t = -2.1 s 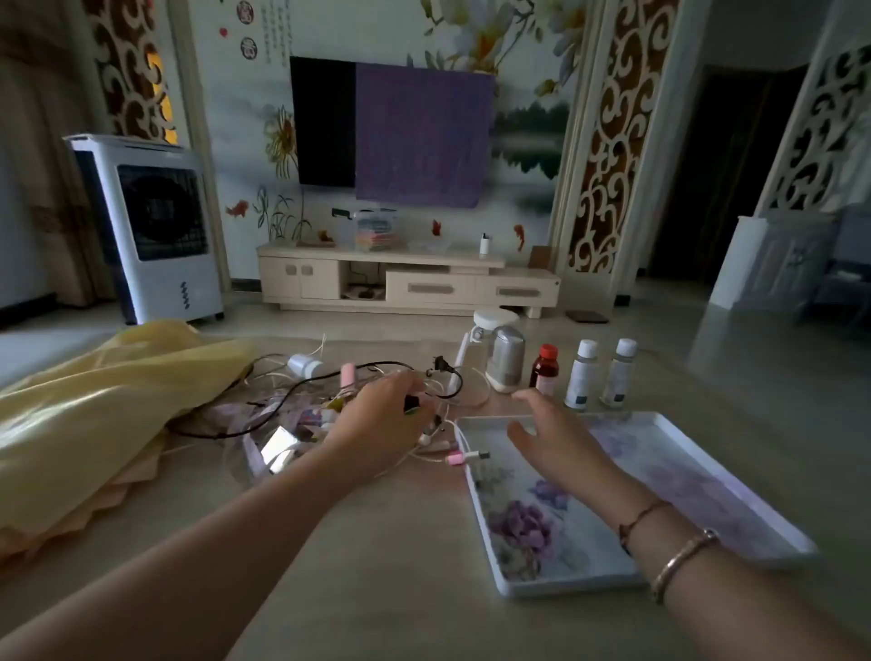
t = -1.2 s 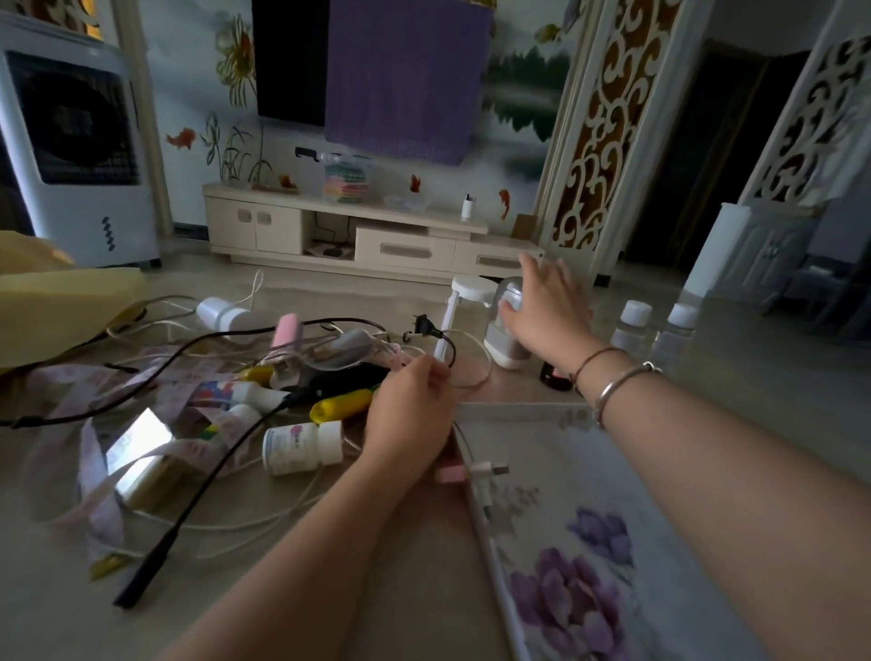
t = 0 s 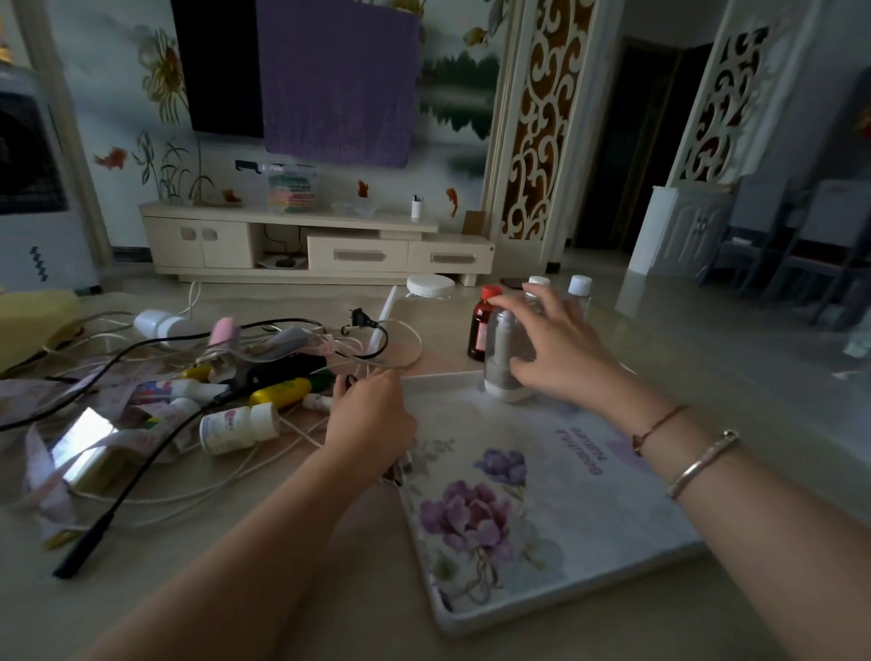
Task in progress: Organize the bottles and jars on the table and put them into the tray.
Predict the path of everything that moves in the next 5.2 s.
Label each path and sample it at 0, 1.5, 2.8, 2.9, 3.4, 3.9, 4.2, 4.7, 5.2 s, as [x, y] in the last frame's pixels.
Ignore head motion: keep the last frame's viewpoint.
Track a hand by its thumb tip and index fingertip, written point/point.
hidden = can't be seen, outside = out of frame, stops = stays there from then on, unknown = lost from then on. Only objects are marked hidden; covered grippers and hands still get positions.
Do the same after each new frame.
clear gray jar with white base: [508, 354] [645, 335] hidden hidden [623, 340] stops
clear bottle with white cap: [536, 296] [536, 296] [571, 345] [570, 345] [567, 339] stops
clear bottle with white cap: [577, 300] [577, 300] [577, 300] [577, 300] [562, 325] [562, 326] [560, 323] [538, 282] [542, 345]
left hand: [388, 414]/[397, 382] [411, 394]/[414, 377] [421, 393]/[422, 363] [421, 394]/[422, 366] [418, 383]/[421, 369] [420, 385]/[425, 368] [420, 384]/[425, 366] [419, 382]/[423, 363] [409, 386]/[414, 371]
right hand: [511, 358]/[491, 295] [566, 351]/[597, 270] [574, 324]/[580, 289] [574, 324]/[577, 289] [568, 283]/[580, 275] [572, 294]/[575, 272] [571, 289]/[571, 289] [552, 235]/[552, 227] [542, 297]/[541, 286]

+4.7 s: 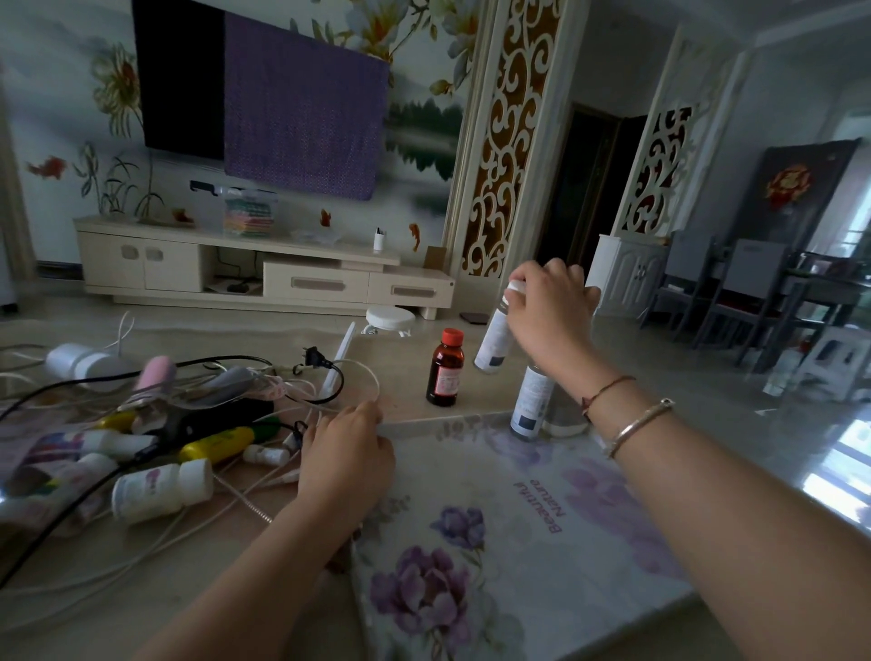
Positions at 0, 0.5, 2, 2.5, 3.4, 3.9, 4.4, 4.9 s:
clear bottle with white cap: [498, 331] [502, 396] [497, 389] stops
brown bottle with red cap: [445, 368] [445, 368] [435, 411] [456, 427] [420, 424] stops
gray cylindrical bottle: [225, 383] [225, 383] [225, 383] [225, 383] [225, 383] [208, 387] [202, 362] [397, 406]
left hand: [374, 432]/[379, 410] [363, 437]/[369, 419] [336, 449]/[340, 429] [341, 447]/[336, 434] [126, 376]/[144, 397] [136, 423]/[157, 375] [152, 419]/[183, 388] [314, 456]/[319, 439]
right hand: [512, 286]/[512, 278] [502, 345]/[501, 334] [439, 398]/[443, 352] [461, 413]/[463, 362] [240, 359]/[246, 346] [218, 370]/[240, 386] [234, 334]/[237, 314] [391, 381]/[402, 369]

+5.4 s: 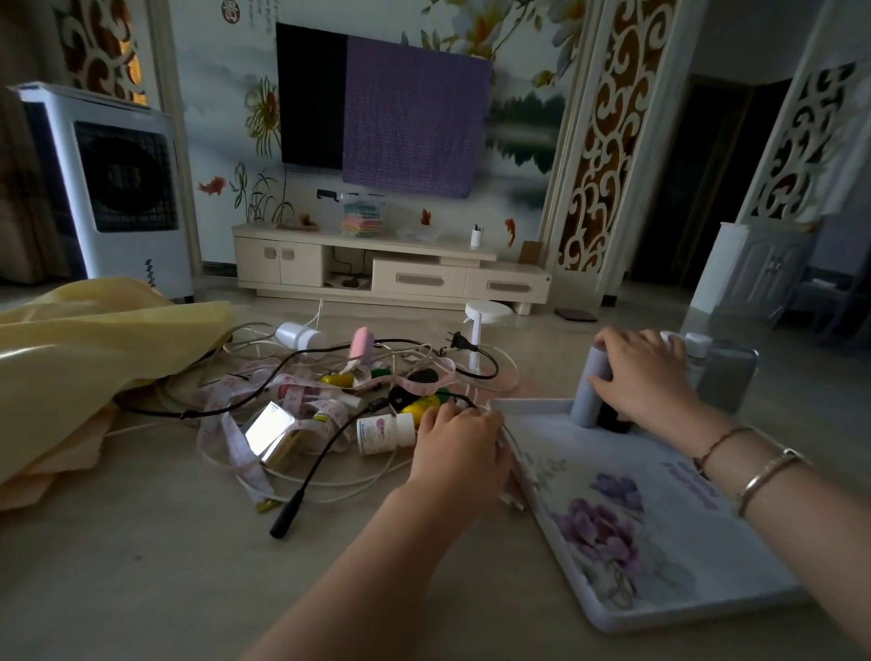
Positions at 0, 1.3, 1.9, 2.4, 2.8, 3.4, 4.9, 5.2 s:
small white pill bottle: [386, 432] [432, 369] [561, 404] [552, 402] stops
small white bottle with green label: [328, 416] hidden hidden hidden hidden [324, 397] [562, 400] [562, 400]
pale pink measuring tape: [229, 427] [229, 427] [229, 427] [229, 427] [252, 445] [268, 428] [357, 427] [362, 432]
left hand: [506, 434]/[501, 419] [367, 358]/[385, 359] [471, 440]/[493, 423] [417, 412]/[441, 404] [206, 421]/[243, 410] [207, 418]/[252, 410] [246, 395]/[263, 389] [255, 391]/[274, 384]
right hand: [589, 371]/[596, 345] [426, 372]/[429, 358] [560, 391]/[557, 377] [484, 383]/[474, 372] [321, 405]/[298, 411] [323, 418]/[328, 391] [340, 370]/[327, 376] [346, 379]/[335, 356]

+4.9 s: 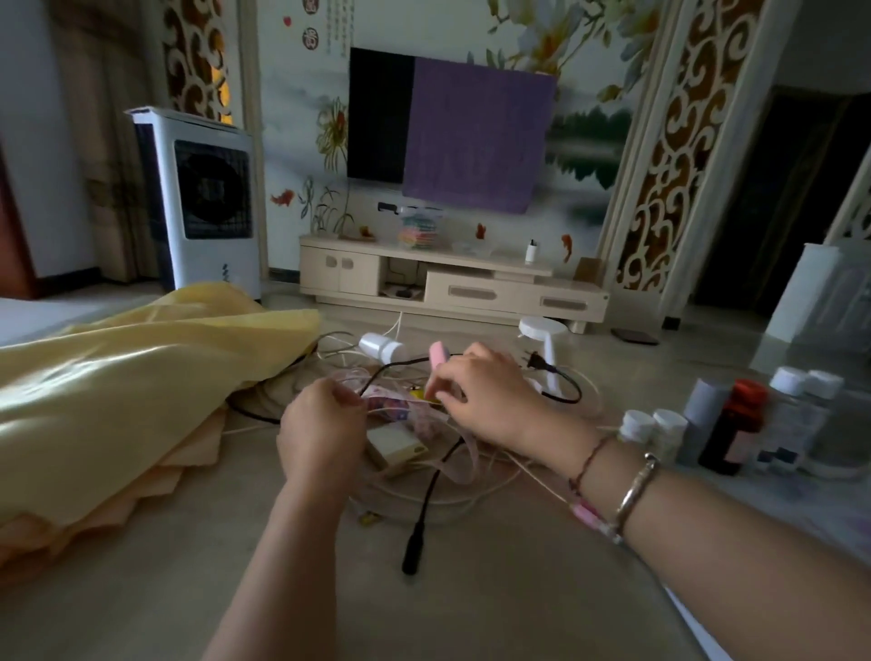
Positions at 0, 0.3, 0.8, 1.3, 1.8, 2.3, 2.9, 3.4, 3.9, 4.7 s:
white bottle with blue and pink label: [392, 409] [392, 409] [403, 409] [404, 408] [416, 389] [423, 385] [427, 367] [519, 326] [630, 408] [611, 424]
pale pink measuring tape: [442, 443] [444, 447] [443, 446] [439, 444] [422, 401] [428, 392] [408, 391] [313, 463] [347, 452] [347, 452]
left hand: [344, 403]/[359, 399] [351, 401]/[368, 395] [356, 414]/[376, 397] [359, 411]/[376, 393] [394, 397]/[396, 378] [422, 412]/[410, 388] [414, 387]/[410, 362] [388, 384]/[377, 376] [486, 410]/[487, 391] [520, 432]/[491, 408]
right hand: [435, 385]/[420, 390] [435, 394]/[425, 371] [415, 406]/[434, 367] [415, 416]/[432, 389] [425, 360]/[428, 358] [455, 343]/[441, 352] [440, 369]/[436, 356] [543, 296]/[546, 296] [637, 374]/[650, 384] [604, 377]/[590, 377]

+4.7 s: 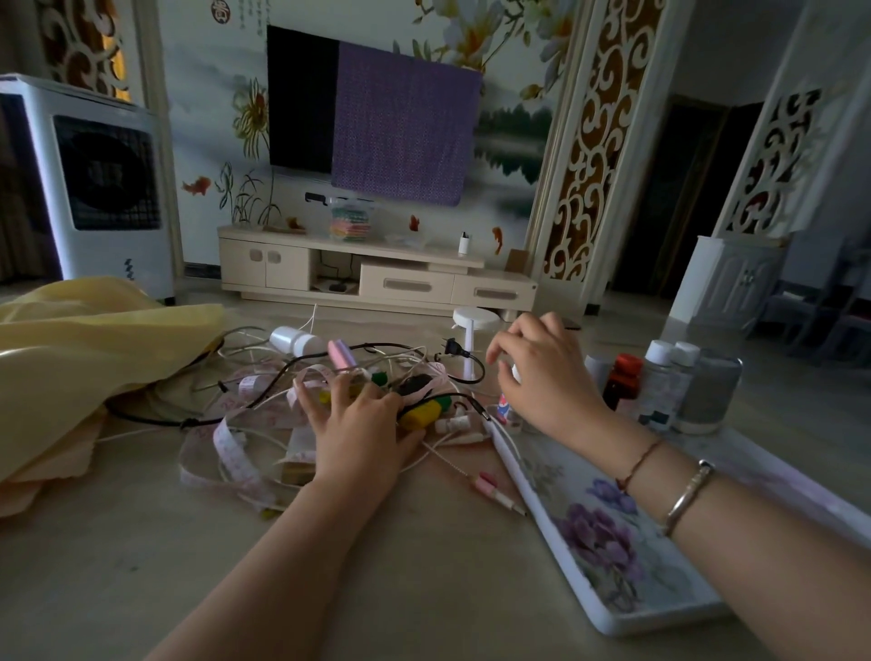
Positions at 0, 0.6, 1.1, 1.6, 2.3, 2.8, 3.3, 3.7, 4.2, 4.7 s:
white bottle with blue and pink label: [509, 401] [517, 379] stops
wide white pill jar: [294, 342] [294, 342] [294, 342] [292, 341] [402, 337] [546, 415] [525, 418] [527, 416] stops
yellow bottle with green cap: [423, 413] [423, 413] [423, 413] [423, 413] [423, 413] [423, 413] [423, 413] [423, 413] [423, 413] [405, 414]
pale pink measuring tape: [231, 447] [231, 447] [231, 447] [231, 447] [231, 447] [231, 447] [231, 447] [231, 447] [265, 426] [275, 428]
left hand: [429, 415]/[402, 394] [389, 406]/[378, 395] [361, 404]/[354, 405] [246, 365]/[268, 352] [303, 365]/[321, 360] [362, 383]/[376, 383] [351, 382]/[373, 377] [298, 393]/[330, 373] [240, 396]/[267, 376] [257, 398]/[275, 383]
right hand: [503, 357]/[492, 358] [504, 423]/[499, 413] [449, 395]/[444, 398] [296, 324]/[304, 318] [406, 334]/[414, 306] [542, 404]/[552, 381] [526, 431]/[542, 390] [489, 424]/[482, 412] [330, 427]/[313, 426] [411, 408]/[404, 381]

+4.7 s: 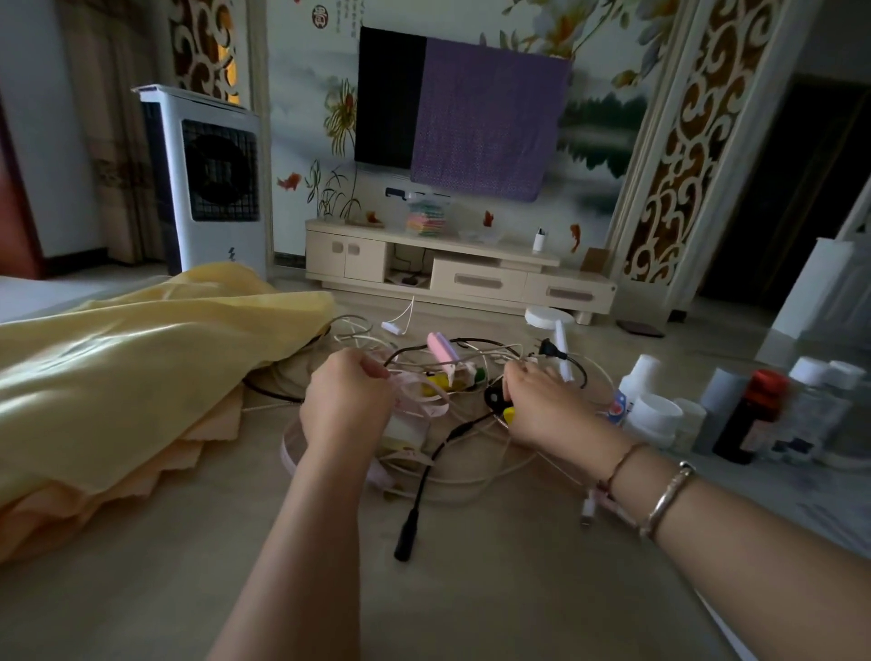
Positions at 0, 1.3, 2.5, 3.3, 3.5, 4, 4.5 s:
yellow bottle with green cap: [512, 414] [751, 406] [681, 427] [687, 416] stops
yellow bottle with green cap: [443, 382] [443, 382] [443, 382] [443, 382] [443, 382] [448, 381] [461, 396]
pale pink measuring tape: [395, 416] [322, 438] stops
left hand: [377, 385]/[393, 372] [518, 424]/[546, 424] [523, 414]/[543, 414] [414, 387]/[435, 377] [400, 386]/[418, 375] [407, 387]/[422, 383] [417, 388]/[433, 388]
right hand: [517, 408]/[509, 380] [733, 398]/[746, 403] [680, 446]/[707, 433] [480, 356]/[470, 352] [474, 365]/[469, 356] [468, 376]/[466, 370] [480, 412]/[484, 400]

